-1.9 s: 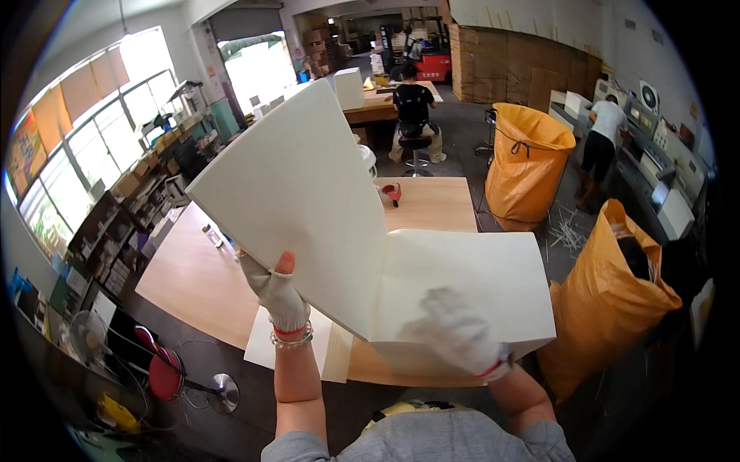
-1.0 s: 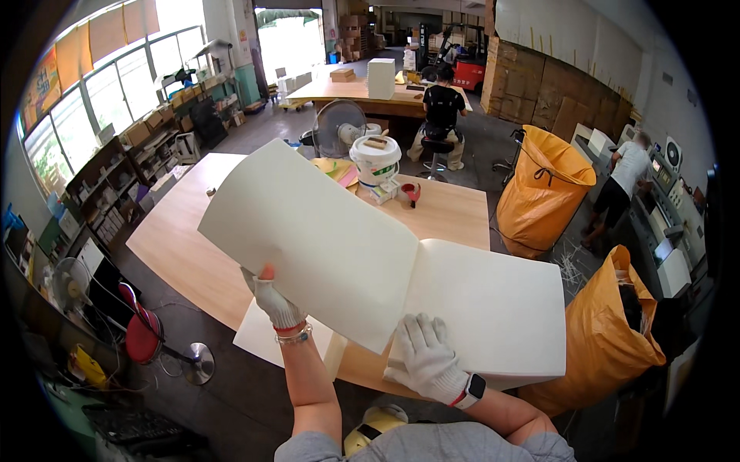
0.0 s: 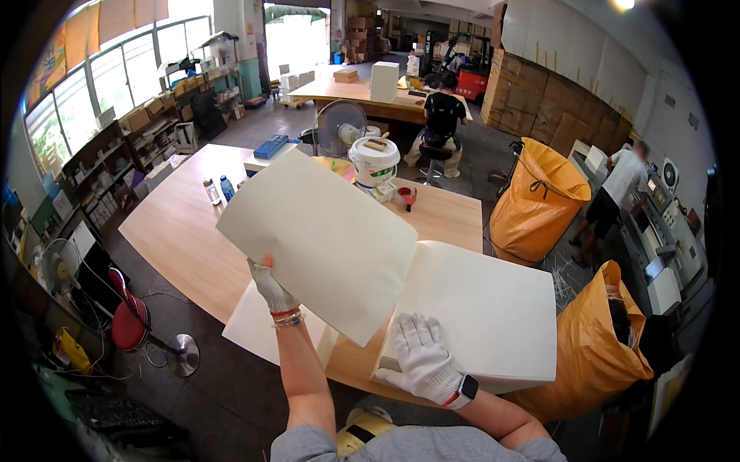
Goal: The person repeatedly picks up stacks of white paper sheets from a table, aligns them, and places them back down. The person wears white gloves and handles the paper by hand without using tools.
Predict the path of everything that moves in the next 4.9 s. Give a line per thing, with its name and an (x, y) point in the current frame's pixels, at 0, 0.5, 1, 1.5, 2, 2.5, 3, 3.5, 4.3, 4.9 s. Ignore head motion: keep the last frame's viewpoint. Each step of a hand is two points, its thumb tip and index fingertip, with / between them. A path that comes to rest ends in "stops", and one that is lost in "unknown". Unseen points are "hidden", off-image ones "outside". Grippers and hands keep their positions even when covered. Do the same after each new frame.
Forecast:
sheaf of white paper: (319, 243) (325, 234) (232, 232) (179, 257) (283, 306) (279, 307) (271, 313) (269, 315) (279, 302) (289, 301)
left hand: (265, 254)/(259, 238) (270, 240)/(264, 225) (201, 228)/(197, 214) (245, 309)/(221, 305) (265, 337)/(262, 327) (233, 335)/(232, 327) (236, 333)/(238, 326) (231, 326)/(237, 328) (231, 322)/(231, 320) (233, 311)/(233, 305)
right hand: (381, 374)/(400, 324) (380, 375)/(399, 325) (377, 374)/(397, 325) (284, 357)/(301, 318) (321, 339)/(327, 337) (316, 338)/(318, 330) (311, 377)/(313, 348) (314, 374)/(314, 350) (304, 383)/(310, 354) (299, 378)/(311, 352)

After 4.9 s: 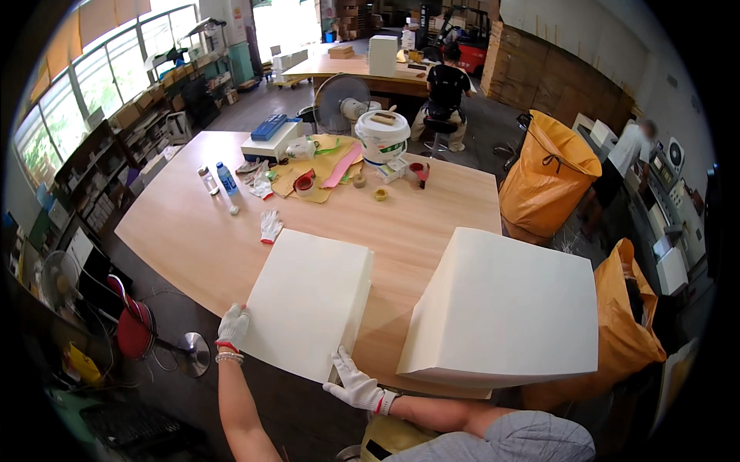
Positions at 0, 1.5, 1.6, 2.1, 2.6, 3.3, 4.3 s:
sheaf of white paper: (306, 300) (385, 316) stops
sheaf of white paper: (520, 303) (540, 311) (541, 310) (527, 303) stops
left hand: (243, 313)/(242, 306) (509, 259)/(507, 234) (534, 317)/(542, 299) (546, 355)/(549, 351) (539, 364)/(552, 347) (542, 362)/(561, 347) (546, 362)/(568, 348)
right hand: (324, 385)/(335, 354) (601, 341)/(603, 357) (600, 339)/(603, 352) (597, 335)/(605, 324) (596, 339)/(607, 327) stops

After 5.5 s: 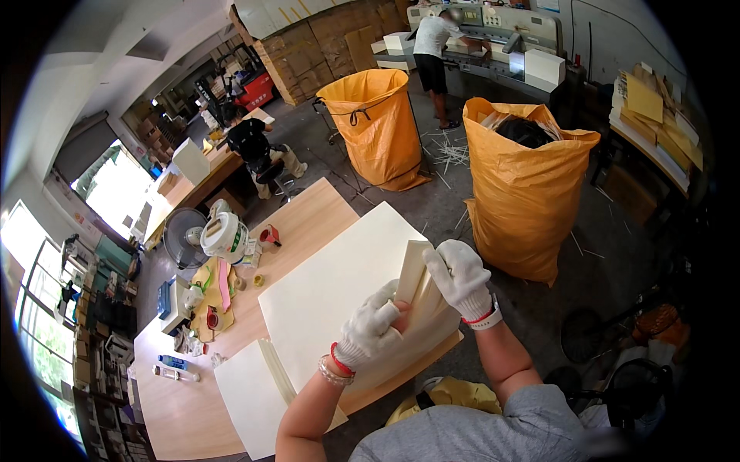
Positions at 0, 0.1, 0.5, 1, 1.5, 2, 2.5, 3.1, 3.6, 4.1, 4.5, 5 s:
right hand: (435, 262)/(427, 250) (435, 262)/(428, 249) (432, 263)/(428, 252) (432, 262)/(430, 255) (436, 262)/(431, 251) (436, 261)/(432, 252) (436, 264)/(431, 253) (434, 257)/(439, 261) (435, 265)/(432, 259) (435, 260)/(438, 261) (435, 257)/(441, 263) (436, 258)/(435, 256)

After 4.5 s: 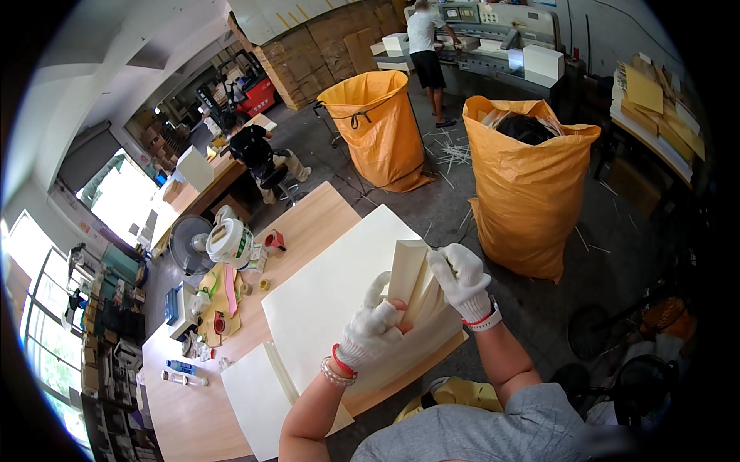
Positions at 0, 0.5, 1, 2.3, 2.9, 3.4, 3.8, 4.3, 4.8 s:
sheaf of white paper: (346, 296) (346, 295) (346, 295) (244, 267) (198, 363) (146, 338) (194, 344) (265, 398) (271, 401)
left hand: (404, 327)/(404, 307) (407, 330)/(404, 312) (396, 322)/(407, 307) (276, 338)/(241, 318) (186, 398)/(168, 397) (130, 363)/(111, 360) (222, 380)/(195, 381) (264, 437)/(252, 432) (276, 450)/(271, 445)
right hand: (432, 259)/(438, 264) (432, 259)/(432, 258) (431, 259)/(439, 264) (417, 303)/(410, 287) (323, 401)/(304, 371) (323, 400)/(300, 370) (307, 384)/(296, 378) (308, 407)/(307, 393) (329, 433)/(313, 411)

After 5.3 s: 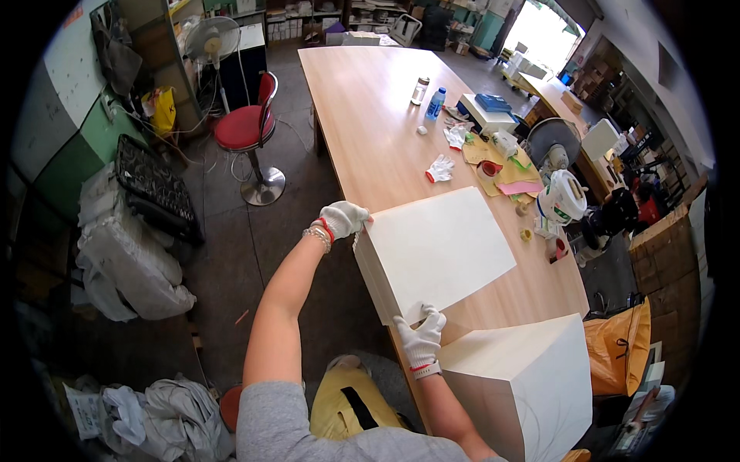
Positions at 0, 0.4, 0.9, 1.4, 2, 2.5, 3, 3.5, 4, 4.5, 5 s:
sheaf of white paper: (439, 248) (434, 240) (485, 270) stops
left hand: (365, 221)/(364, 222) (366, 224)/(364, 221) (481, 263)/(495, 243) (520, 448)/(525, 449) (520, 445)/(534, 443) (518, 451)/(535, 452) (522, 447)/(533, 450) stops
right hand: (396, 319)/(427, 306) (396, 327)/(425, 311) outside/(534, 461) outside outside stops

